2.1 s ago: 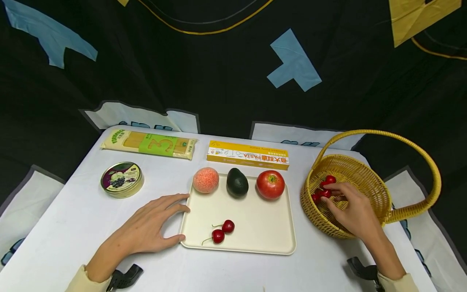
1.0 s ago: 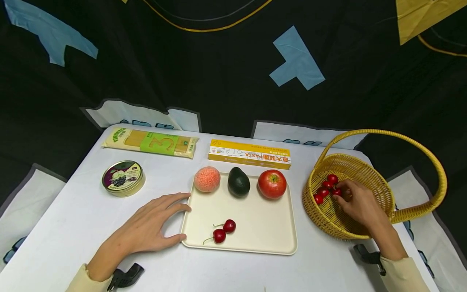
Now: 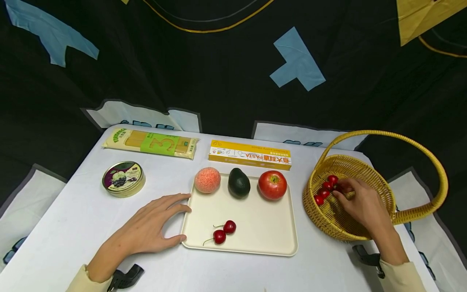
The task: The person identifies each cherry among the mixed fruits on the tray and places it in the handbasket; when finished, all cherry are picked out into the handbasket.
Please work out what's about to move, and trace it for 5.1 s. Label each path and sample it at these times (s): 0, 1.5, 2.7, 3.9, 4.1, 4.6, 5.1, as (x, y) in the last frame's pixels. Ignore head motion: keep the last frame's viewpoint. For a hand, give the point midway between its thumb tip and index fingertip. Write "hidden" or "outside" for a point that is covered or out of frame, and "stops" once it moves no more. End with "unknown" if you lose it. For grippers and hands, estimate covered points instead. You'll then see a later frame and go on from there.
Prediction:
red cherry: (230, 227) (230, 227) (234, 225) (295, 202) (307, 198) (327, 195) (334, 195)
right hand: (328, 189) (240, 210) (227, 227) (287, 203) (299, 199) (318, 195) (326, 195)

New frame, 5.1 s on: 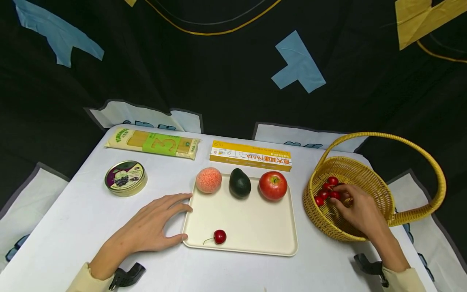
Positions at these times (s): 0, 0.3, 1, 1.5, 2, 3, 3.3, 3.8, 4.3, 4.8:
red cherry: (220, 237) (220, 237) (220, 237) (220, 237) (220, 237) (220, 237) (220, 237) (220, 237) (221, 239) (229, 230)
right hand: (326, 196) (326, 197) (326, 199) (325, 190) (305, 190) (243, 207) (230, 218) (216, 232) (214, 238) (222, 230)

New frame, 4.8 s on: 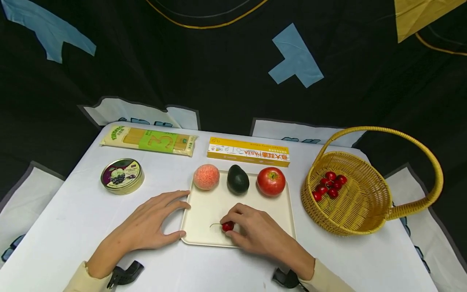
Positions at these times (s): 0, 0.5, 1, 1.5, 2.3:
red cherry: (228, 226) (257, 206) (289, 195) (312, 192) hidden
right hand: (220, 227) (250, 209) (282, 197) (304, 194) unknown

